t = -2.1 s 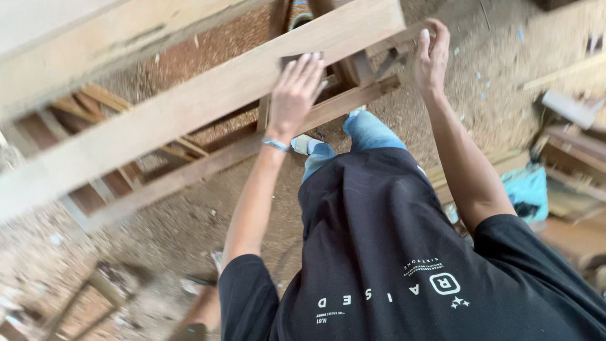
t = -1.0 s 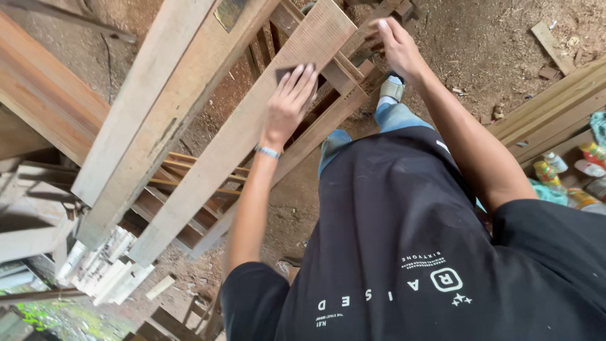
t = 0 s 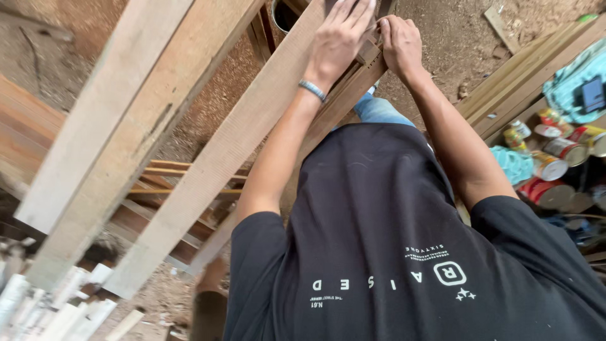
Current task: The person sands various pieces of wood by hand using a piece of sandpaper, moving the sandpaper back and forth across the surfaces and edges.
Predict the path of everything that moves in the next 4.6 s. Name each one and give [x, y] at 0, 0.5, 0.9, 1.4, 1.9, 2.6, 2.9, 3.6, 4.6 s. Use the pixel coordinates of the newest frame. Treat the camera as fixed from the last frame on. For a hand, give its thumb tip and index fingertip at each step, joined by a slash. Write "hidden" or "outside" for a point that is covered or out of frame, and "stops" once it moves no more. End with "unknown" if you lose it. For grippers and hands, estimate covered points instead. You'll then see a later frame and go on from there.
dark sandpaper piece: [341, 6] [323, 23] [311, 45] [316, 43] [347, 7] [342, 16] hidden hidden hidden
left hand: [366, 30]/outside [349, 45]/[349, 20] [328, 65]/[333, 43] [337, 66]/[341, 43] [370, 30]/[371, 5] [364, 31]/[369, 7] [384, 18]/[387, 5] [385, 20]/[384, 4] [383, 10]/[376, 13]
right hand: [384, 21]/[381, 24] [383, 25]/[379, 29] [384, 23]/[380, 30] [385, 26]/[382, 32] [385, 28]/[385, 33] [388, 24]/[386, 30] [390, 24]/[391, 29] [400, 21]/[399, 29] outside/[407, 8]

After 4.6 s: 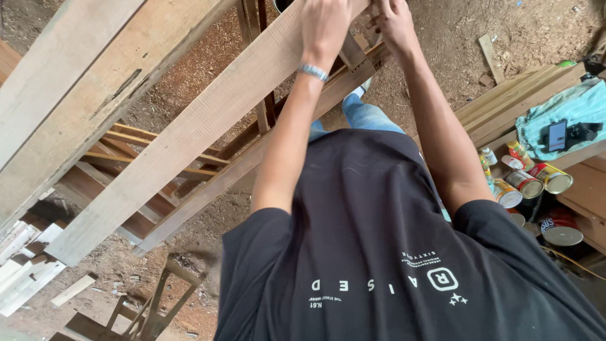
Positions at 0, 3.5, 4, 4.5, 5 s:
long pale wooden plank: [220, 106] [189, 114] stops
left hand: [348, 1]/[343, 3] [207, 67]/[181, 56] [208, 69]/[181, 56] [215, 72]/[180, 56] [236, 88]/[180, 55]
right hand: outside/[375, 5] outside outside outside outside

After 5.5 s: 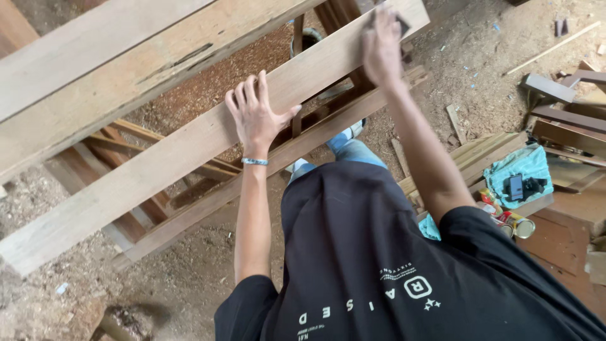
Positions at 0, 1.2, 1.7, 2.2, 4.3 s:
dark sandpaper piece: [390, 26] [369, 44] [374, 44] [364, 36] hidden
long pale wooden plank: [218, 130] [230, 130] [229, 132] [227, 132] [241, 122]
right hand: [365, 33]/[378, 10] [354, 58]/[359, 32] [359, 56]/[365, 32] [353, 47]/[355, 30] [399, 15]/[395, 12]

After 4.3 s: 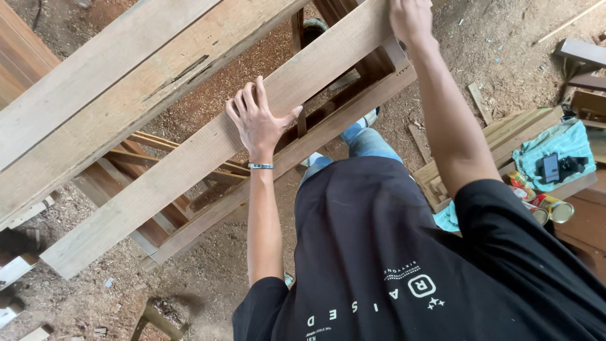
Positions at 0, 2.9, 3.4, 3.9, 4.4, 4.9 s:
dark sandpaper piece: hidden [348, 39] [346, 34] [374, 27] [407, 18] [372, 48]
long pale wooden plank: [241, 121] [237, 137] [236, 133] [236, 133] [237, 130] [231, 137]
right hand: outside [346, 51]/[340, 41] [352, 41]/[350, 37] unknown

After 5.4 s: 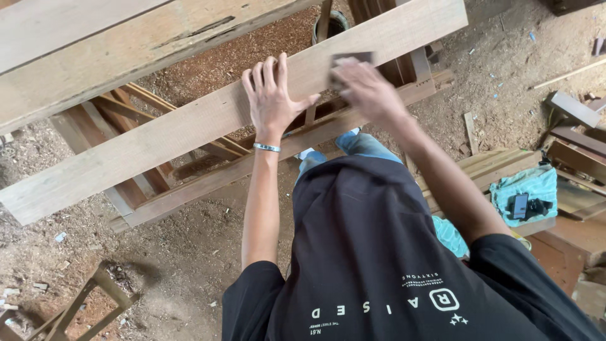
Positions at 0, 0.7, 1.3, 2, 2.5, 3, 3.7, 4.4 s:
dark sandpaper piece: [351, 67] [444, 32] [465, 39] [474, 26] [366, 62] [367, 66] [346, 91] [266, 121]
long pale wooden plank: [237, 104] [241, 103] [253, 103] [259, 101] [274, 99] [282, 100] [288, 105] [264, 119]
left hand: [317, 97]/[278, 54] [325, 97]/[287, 52] [329, 99]/[291, 54] [330, 96]/[290, 52] [372, 87]/[357, 54] [376, 81]/[389, 57] [361, 98]/[357, 80] [290, 124]/[278, 110]
right hand: [353, 78]/[349, 71] [419, 48]/[429, 26] [446, 38]/[447, 20] [452, 18]/outside [373, 87]/[356, 76] [417, 11]/[400, 17] [386, 35]/[378, 37] [371, 51]/[363, 47]

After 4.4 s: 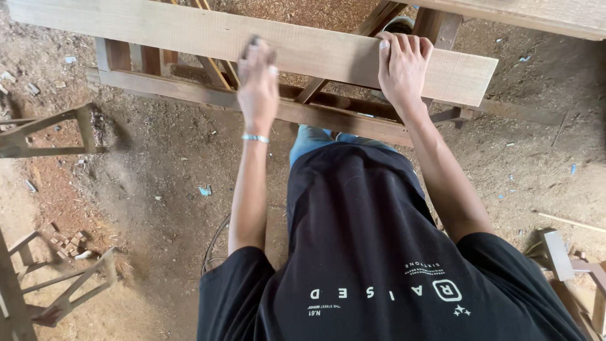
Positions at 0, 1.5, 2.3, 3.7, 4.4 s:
dark sandpaper piece: [256, 51] [271, 23] [213, 31] hidden [130, 32]
long pale wooden plank: [251, 43] hidden [291, 33] [281, 44] [264, 45]
left hand: [277, 70]/[273, 49] [285, 43]/[280, 16] [232, 42]/[232, 28] [120, 16]/[114, 8] [153, 44]/[139, 21]

